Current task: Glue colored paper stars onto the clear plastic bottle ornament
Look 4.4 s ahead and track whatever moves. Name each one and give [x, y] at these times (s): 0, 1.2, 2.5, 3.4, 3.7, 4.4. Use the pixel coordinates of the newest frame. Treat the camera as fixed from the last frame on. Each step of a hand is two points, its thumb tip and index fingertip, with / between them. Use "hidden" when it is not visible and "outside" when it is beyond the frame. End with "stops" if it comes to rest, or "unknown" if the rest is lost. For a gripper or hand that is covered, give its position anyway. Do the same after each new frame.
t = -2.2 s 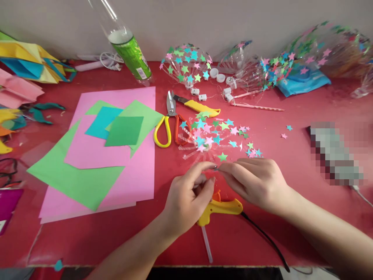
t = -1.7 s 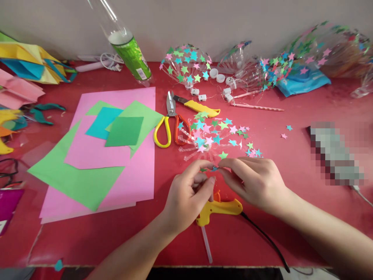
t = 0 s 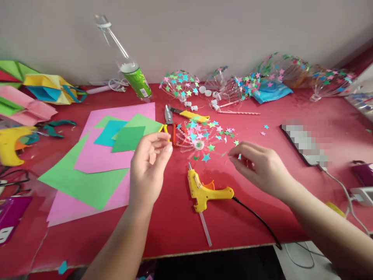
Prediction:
left hand: [171, 145]/[169, 136] [180, 140]/[180, 135] [173, 149]/[168, 155] [180, 163]/[176, 166] [175, 162]/[177, 178] [185, 166]/[186, 176]
right hand: [234, 159]/[230, 158] [217, 116]/[216, 114] [242, 140]/[240, 139] [237, 142]/[239, 145] stops

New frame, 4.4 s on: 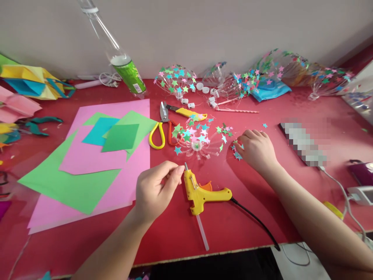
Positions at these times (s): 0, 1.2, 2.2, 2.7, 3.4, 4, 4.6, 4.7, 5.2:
yellow hot glue gun: [200, 194] [200, 194] [205, 199] [221, 187] [223, 186] [223, 185] [223, 185] [223, 185] [219, 189]
pink paper star: hidden [207, 180] [169, 156] [183, 162] [183, 161] [182, 161] [182, 161] [182, 161] [178, 166]
left hand: [181, 167]/[181, 178] [205, 182]/[205, 190] [166, 160]/[167, 165] [180, 165]/[182, 171] [180, 165]/[182, 170] [179, 165]/[181, 170] [180, 165]/[181, 171] [179, 165]/[181, 171] [174, 170]/[177, 173]
right hand: [238, 142]/[239, 145] [212, 177]/[211, 183] [213, 195]/[204, 189] [211, 197]/[219, 193] [214, 194]/[224, 194] [214, 194]/[224, 194] [214, 193]/[224, 194] [214, 192]/[224, 194] [212, 195]/[222, 196]

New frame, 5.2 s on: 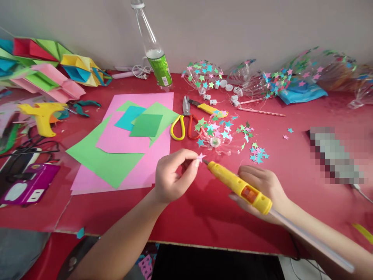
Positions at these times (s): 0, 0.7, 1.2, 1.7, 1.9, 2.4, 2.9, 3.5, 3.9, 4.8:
pink paper star: [201, 157] [222, 172] [233, 174] [248, 156] [246, 154] [242, 152] [240, 150] stops
left hand: [197, 160]/[200, 164] [220, 173]/[219, 180] [230, 174]/[227, 182] [239, 172]/[235, 150] [239, 172]/[239, 153] [239, 171]/[238, 156] [240, 170]/[239, 156] [235, 165]/[234, 153] stops
right hand: [231, 191]/[240, 194] [230, 184]/[231, 180] [241, 178]/[238, 180] [255, 159]/[251, 163] [254, 157]/[249, 162] [251, 155]/[246, 160] [249, 155]/[244, 155] [243, 157]/[241, 150] [245, 161]/[241, 159] [243, 160]/[241, 159]

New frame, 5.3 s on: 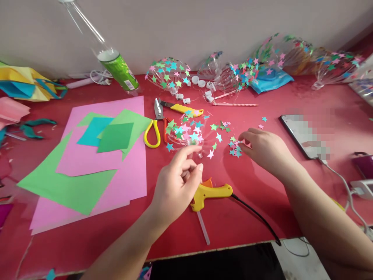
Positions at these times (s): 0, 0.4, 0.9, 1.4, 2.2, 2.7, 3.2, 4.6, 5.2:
yellow hot glue gun: [205, 194] [205, 194] [205, 194] [205, 194] [205, 194] [205, 194] [195, 194] [214, 189] [215, 188]
blue paper star: hidden hidden hidden hidden [220, 165] [200, 185] [165, 159] [171, 160] [171, 160]
left hand: [199, 166]/[202, 151] [174, 159]/[178, 151] [174, 162]/[180, 158] [166, 159]/[169, 157] [179, 179]/[183, 179] [192, 187]/[192, 199] [159, 161]/[162, 166] [166, 163]/[171, 170] [165, 164]/[171, 171]
right hand: [242, 143]/[241, 143] [235, 151]/[238, 152] [235, 147]/[237, 151] [234, 150]/[236, 150] [224, 163]/[221, 169] [202, 187]/[205, 187] [215, 198]/[203, 190] [208, 197]/[217, 193] [209, 194]/[217, 194]

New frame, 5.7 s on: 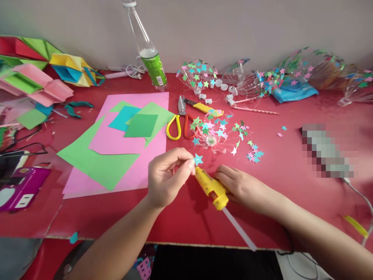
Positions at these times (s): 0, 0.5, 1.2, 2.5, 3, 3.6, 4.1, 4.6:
yellow hot glue gun: [212, 189] [218, 184] stops
blue paper star: [198, 159] [220, 174] [229, 156] [225, 154] stops
left hand: [192, 161]/[196, 169] [217, 171]/[215, 178] [220, 171]/[222, 148] [221, 169]/[224, 155] [221, 168]/[224, 154] [220, 167]/[225, 155] [220, 164]/[225, 153] [206, 156]/[209, 143]
right hand: [223, 188]/[214, 184] [230, 183]/[226, 183] [236, 160]/[233, 161] [231, 157]/[228, 156] [230, 156]/[227, 154] [228, 157]/[226, 152] [229, 157]/[225, 152] [254, 146]/[248, 142]

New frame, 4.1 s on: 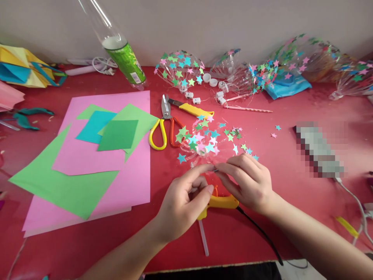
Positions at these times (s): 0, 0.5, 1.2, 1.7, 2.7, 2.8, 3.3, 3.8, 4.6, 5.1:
yellow hot glue gun: [214, 202] [214, 202] [214, 202] [214, 202] [214, 202] [214, 202] [207, 206] [205, 205] [239, 210] [239, 209]
blue paper star: hidden hidden hidden hidden [215, 199] [214, 201] [197, 187] [172, 164] [187, 172] [187, 173]
left hand: [212, 185]/[217, 167] [194, 179]/[197, 162] [182, 163]/[188, 158] [165, 162]/[158, 152] [216, 206]/[218, 217] [213, 203]/[216, 217] [191, 188]/[194, 199] [168, 169]/[171, 175] [183, 178]/[186, 185] [183, 178]/[186, 185]
right hand: [222, 173]/[217, 169] [249, 160]/[242, 157] [235, 163]/[227, 155] [255, 152]/[254, 153] [224, 211]/[220, 213] [223, 211]/[218, 210] [217, 207]/[214, 198] [224, 206]/[212, 198] [225, 220]/[233, 214] [225, 215]/[236, 215]

